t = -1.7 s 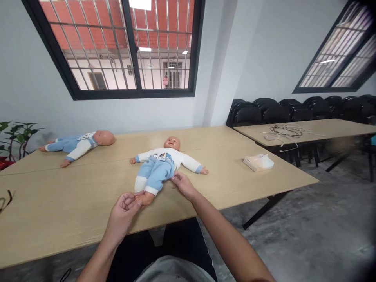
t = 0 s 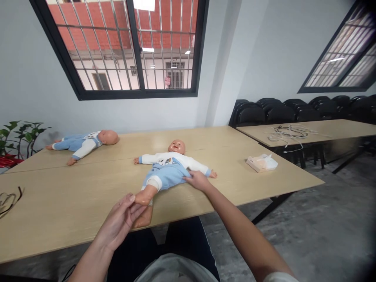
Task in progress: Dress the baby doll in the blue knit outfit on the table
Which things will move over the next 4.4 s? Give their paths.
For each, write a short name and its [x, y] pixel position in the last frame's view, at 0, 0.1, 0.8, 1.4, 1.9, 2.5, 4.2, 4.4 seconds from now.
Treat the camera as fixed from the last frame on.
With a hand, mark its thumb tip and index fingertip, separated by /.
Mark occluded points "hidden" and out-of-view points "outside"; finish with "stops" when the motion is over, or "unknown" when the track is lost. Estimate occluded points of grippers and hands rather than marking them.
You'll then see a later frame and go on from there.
baby doll in white top: [169, 168] [169, 168] [169, 169] [168, 169] [170, 169] [172, 170] [178, 164] [176, 163]
blue knit overalls: [166, 174] [166, 174] [166, 176] [166, 176] [166, 178] [170, 180] hidden [175, 170]
left hand: [136, 196]/[136, 197] [137, 197]/[137, 198] [136, 201]/[134, 202] [140, 197]/[143, 194] [150, 214]/[145, 215] [157, 220]/[152, 210] [178, 194]/[184, 194] [177, 192]/[184, 192]
right hand: [183, 178]/[188, 179] [183, 180]/[187, 179] [187, 172]/[189, 175] [178, 188]/[178, 179] [188, 173]/[188, 172] [170, 212]/[181, 189] unknown

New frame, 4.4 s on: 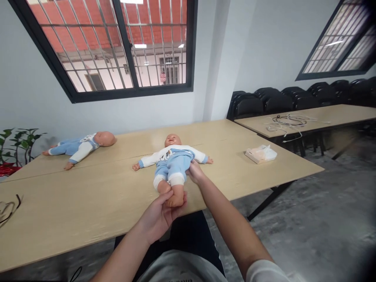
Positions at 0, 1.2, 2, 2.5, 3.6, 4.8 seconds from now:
left hand: [175, 190]/[182, 189] [157, 195]/[157, 184] [155, 154]/[154, 152] [157, 156]/[157, 155] [157, 153]/[153, 155] [154, 148]/[149, 148]
right hand: [183, 158]/[183, 159] [180, 167]/[177, 164] [178, 160]/[174, 160] [155, 152]/[151, 149] [168, 140]/[159, 133] [158, 153]/[158, 152]

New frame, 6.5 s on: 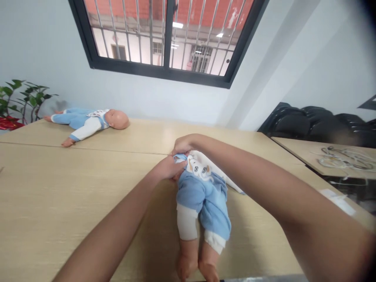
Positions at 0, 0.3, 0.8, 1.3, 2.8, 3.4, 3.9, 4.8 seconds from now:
left hand: [189, 163]/[182, 168] [185, 166]/[170, 176] [180, 180]/[164, 185] [167, 170]/[163, 180] [165, 166]/[162, 174] [171, 155]/[169, 149] [214, 182]/[216, 180] [218, 165]/[219, 166]
right hand: [171, 158]/[177, 158] [174, 155]/[180, 156] [185, 152]/[188, 151] [191, 151]/[193, 154] [256, 219]/[241, 209] [241, 192]/[243, 184] [251, 188]/[261, 174] [226, 164]/[227, 152]

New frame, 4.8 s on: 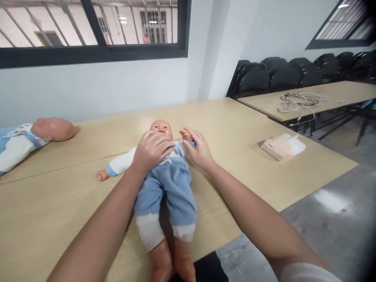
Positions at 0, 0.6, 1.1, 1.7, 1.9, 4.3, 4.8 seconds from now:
baby doll in white top: [163, 168] [162, 169] [160, 171] [165, 175] [167, 176] [170, 172] [170, 171]
blue knit overalls: [164, 183] [163, 184] [162, 186] [165, 191] [166, 195] [170, 187] [170, 187]
left hand: [172, 146]/[174, 146] [169, 143]/[169, 146] [182, 156]/[172, 150] [179, 167]/[182, 158] [185, 175]/[188, 166] [174, 151]/[173, 145] [173, 150]/[172, 144]
right hand: [184, 141]/[183, 128] [177, 150]/[173, 152] [184, 141]/[182, 145] [190, 142]/[188, 145] [191, 138]/[189, 141] unknown

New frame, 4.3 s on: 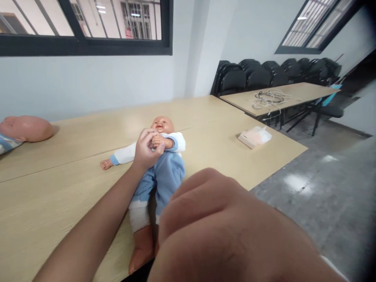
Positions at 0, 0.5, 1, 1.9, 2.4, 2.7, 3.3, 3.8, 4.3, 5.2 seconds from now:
left hand: [162, 143]/[161, 138] [162, 142]/[161, 137] [144, 132]/[146, 132] [186, 163]/[187, 151] [133, 190]/[130, 191] [137, 209]/[133, 203] [132, 224]/[134, 223] [129, 212]/[133, 207] [127, 224]/[128, 232] [135, 219]/[137, 219]

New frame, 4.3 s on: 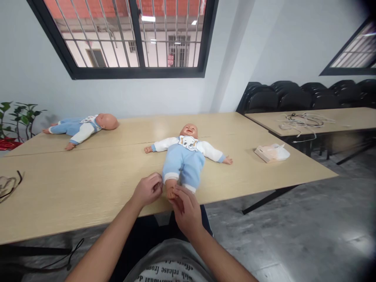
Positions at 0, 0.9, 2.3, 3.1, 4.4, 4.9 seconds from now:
left hand: [160, 183]/[160, 187] [164, 182]/[164, 184] [174, 208]/[170, 199] [179, 212]/[177, 203] [164, 148]/[165, 142] [156, 146]/[153, 141]
right hand: [174, 198]/[172, 190] [166, 200]/[162, 196] [187, 194]/[186, 196] [203, 161]/[200, 160] [207, 138]/[207, 139] [209, 135]/[208, 137]

